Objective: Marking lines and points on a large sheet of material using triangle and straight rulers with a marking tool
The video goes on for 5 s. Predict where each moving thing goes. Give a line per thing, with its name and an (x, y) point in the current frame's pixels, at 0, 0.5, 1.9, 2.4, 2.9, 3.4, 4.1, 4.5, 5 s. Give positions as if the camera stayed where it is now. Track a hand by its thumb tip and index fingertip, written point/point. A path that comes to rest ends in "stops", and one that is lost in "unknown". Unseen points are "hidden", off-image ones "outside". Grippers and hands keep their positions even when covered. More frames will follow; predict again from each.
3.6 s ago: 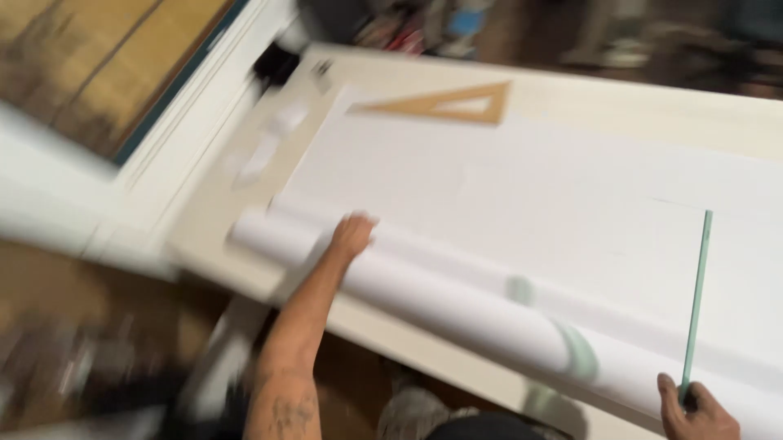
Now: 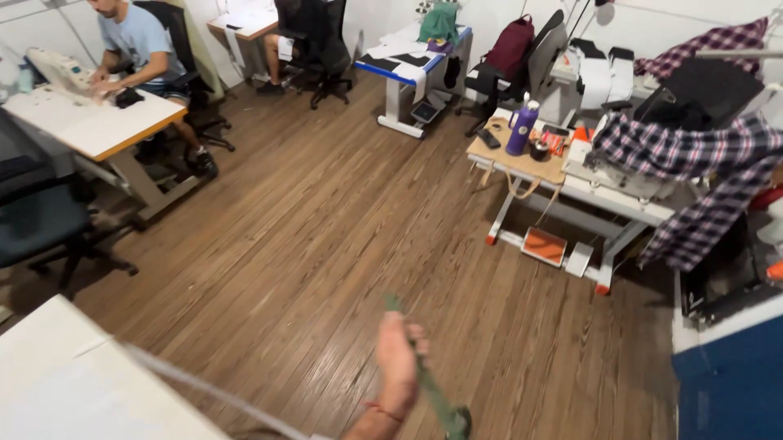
green straight ruler: (422, 372) (303, 233) (124, 304) (72, 394) (18, 425) outside stops
left hand: (393, 314)/(405, 324) (299, 249)/(303, 252) (104, 307)/(91, 336) (67, 410)/(48, 434) outside outside outside outside outside

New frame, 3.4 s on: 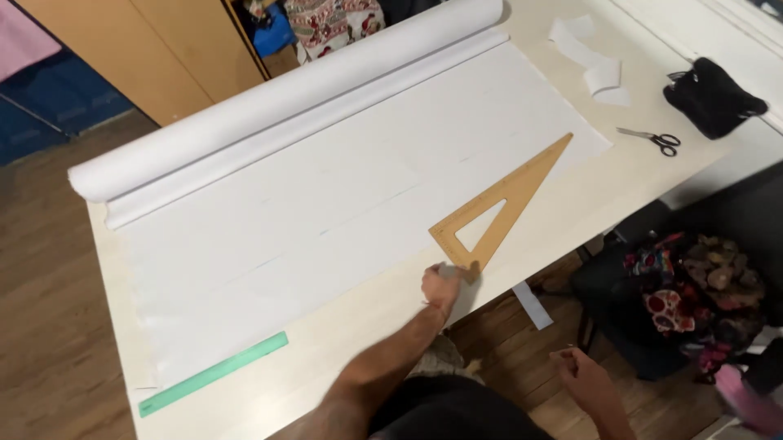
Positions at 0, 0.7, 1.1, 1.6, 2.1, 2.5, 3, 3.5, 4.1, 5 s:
wooden triangle ruler: (507, 199) (508, 214) (494, 270) (479, 347) (429, 339) (349, 273) (358, 292) stops
left hand: (463, 269)/(437, 266) (482, 273)/(472, 253) (472, 345)/(464, 330) outside (434, 415)/(390, 402) (337, 333)/(312, 331) (348, 320)/(328, 320) (341, 315)/(325, 306) (339, 322)/(319, 309) (340, 322)/(321, 309)
right hand: (555, 357)/(554, 366) (556, 246)/(561, 250) unknown

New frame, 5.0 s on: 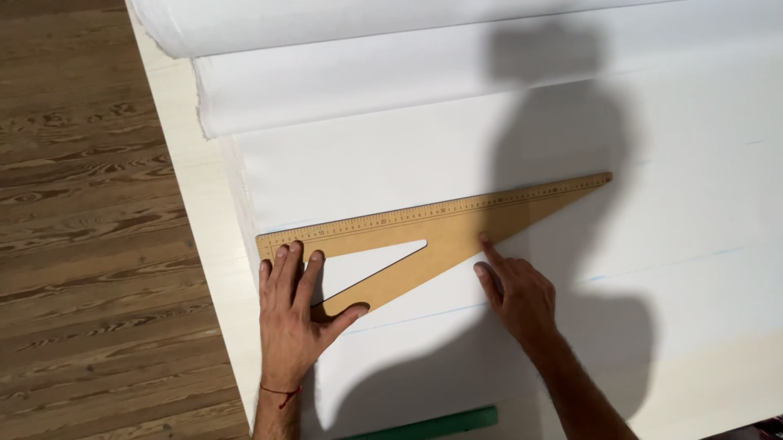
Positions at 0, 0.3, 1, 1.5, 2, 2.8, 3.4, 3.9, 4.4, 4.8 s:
wooden triangle ruler: (436, 240) (433, 238) (420, 245) (415, 250) (422, 245) (434, 245) (654, 267) (702, 226) (710, 223) (707, 217)
blue marking chalk: hidden hidden (387, 199) (251, 232) (368, 210) (659, 341) outside outside outside (461, 172)
left hand: (365, 307)/(315, 253) (364, 308)/(315, 253) (364, 312)/(312, 253) (358, 313)/(313, 259) (362, 313)/(311, 255) (367, 325)/(318, 266) (526, 349)/(464, 256) (581, 313)/(519, 222) (588, 322)/(520, 225) (590, 316)/(520, 215)
right hand: (482, 267)/(484, 237) (480, 265)/(482, 236) (388, 205)/(383, 194) (262, 237)/(249, 236) (376, 217)/(365, 219) (673, 356)/(659, 342) outside outside outside (476, 175)/(466, 167)

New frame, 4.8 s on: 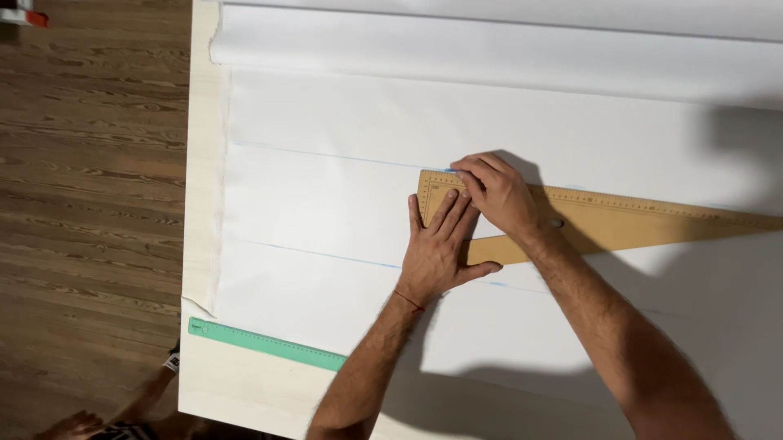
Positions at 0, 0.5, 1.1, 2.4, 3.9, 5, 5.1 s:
wooden triangle ruler: (570, 225) (570, 226) (569, 221) (568, 223) (567, 228) (623, 206) (625, 204)
blue marking chalk: (453, 170) (441, 174) hidden hidden outside (711, 271) (708, 257)
left hand: (502, 269)/(479, 203) (502, 270)/(478, 207) (500, 267)/(477, 206) (497, 265)/(477, 212) (500, 275)/(479, 214) (542, 255)/(523, 199) (544, 255)/(525, 197)
right hand: (460, 174)/(456, 168) (452, 181)/(443, 178) (443, 179)/(442, 181) (442, 179)/(435, 173) outside (723, 275)/(718, 268) (721, 261)/(715, 255)

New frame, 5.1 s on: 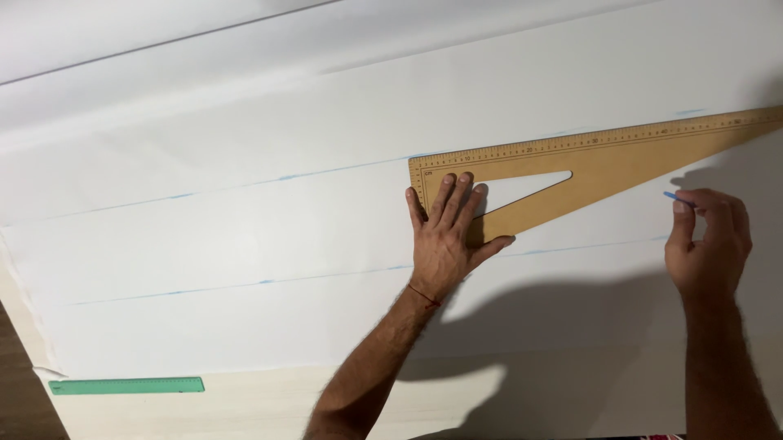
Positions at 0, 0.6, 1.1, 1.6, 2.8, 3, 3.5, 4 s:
wooden triangle ruler: (580, 171) (572, 171) (587, 178) (595, 174) (605, 181) (601, 173) stops
blue marking chalk: (677, 198) hidden hidden hidden hidden hidden (734, 167) hidden
left hand: (512, 237)/(481, 186) (501, 243)/(474, 195) (513, 246)/(484, 199) (519, 245)/(495, 200) (531, 247)/(504, 200) (525, 249)/(506, 196) (523, 246)/(500, 197) (527, 247)/(499, 195)
right hand: (690, 201)/(682, 195) (421, 166)/(412, 155) (428, 167)/(421, 167) (432, 166)/(424, 163) unknown

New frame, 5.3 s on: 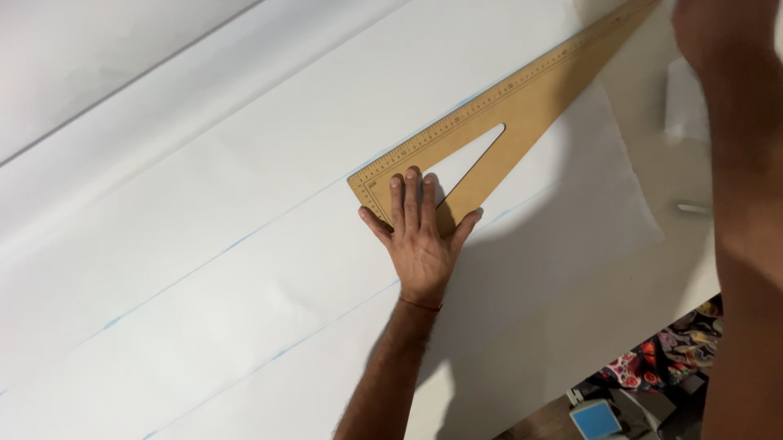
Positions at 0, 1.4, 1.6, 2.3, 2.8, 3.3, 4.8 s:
green straight ruler: hidden (280, 356) (280, 356) (280, 356) (280, 356) (275, 371) (276, 387)
wooden triangle ruler: (510, 121) (487, 242) (492, 257) (514, 192) (480, 178) (450, 239) (282, 298)
blue marking chalk: hidden (512, 239) (511, 235) (504, 219) (499, 206) (458, 271) hidden
left hand: (477, 209)/(425, 177) (498, 308)/(476, 299) (509, 319)/(488, 313) (465, 323)/(430, 330) (370, 341)/(334, 355) (302, 374)/(253, 368) (246, 381)/(227, 366)
right hand: (674, 4)/outside (506, 228)/(509, 235) (500, 249)/(486, 258) (511, 207)/(528, 212) (480, 190)/(495, 200) (445, 249)/(457, 267) (292, 307)/(309, 310)

